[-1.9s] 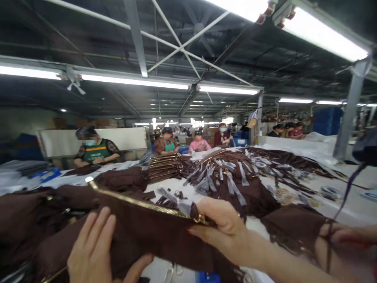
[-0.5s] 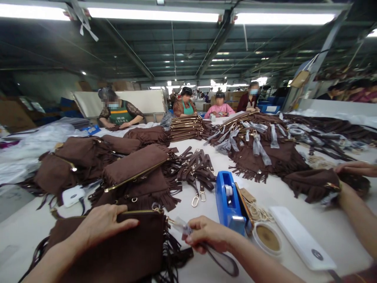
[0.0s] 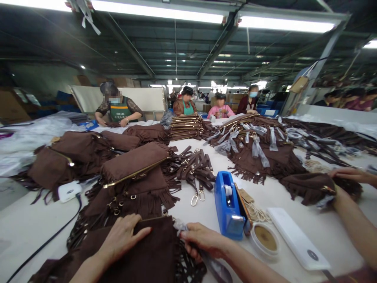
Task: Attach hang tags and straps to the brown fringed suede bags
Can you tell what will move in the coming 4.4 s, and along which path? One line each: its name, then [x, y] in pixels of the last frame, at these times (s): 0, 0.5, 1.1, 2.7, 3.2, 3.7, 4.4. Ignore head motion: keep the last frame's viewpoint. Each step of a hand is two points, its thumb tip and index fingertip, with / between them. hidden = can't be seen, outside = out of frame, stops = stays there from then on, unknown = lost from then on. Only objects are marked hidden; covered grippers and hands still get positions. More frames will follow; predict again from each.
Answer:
brown fringed suede bag with gold zipper: [121, 255] [116, 260] [129, 251] [122, 263] [117, 268] [116, 268] [110, 282]
left hand: [149, 226]/[143, 227] [186, 240]/[196, 227] [184, 232]/[188, 241] [162, 276]/[161, 254] [154, 241]/[157, 236] [165, 211]/[165, 222] [172, 239]/[167, 226]
right hand: [181, 235]/[183, 241] [196, 249]/[198, 251] [210, 256]/[211, 257] [161, 220]/[164, 215] [174, 214]/[172, 219] [177, 218]/[174, 221] [169, 228]/[170, 226]

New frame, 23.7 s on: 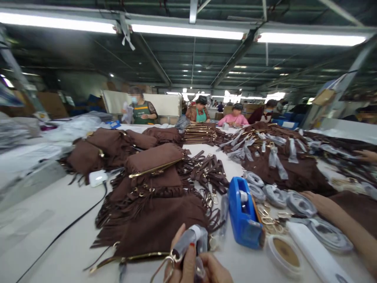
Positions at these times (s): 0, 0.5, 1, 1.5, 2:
coiled plastic-wrapped strap with gold clasps: [250, 221] [181, 277] [178, 269] [187, 276] [188, 278]

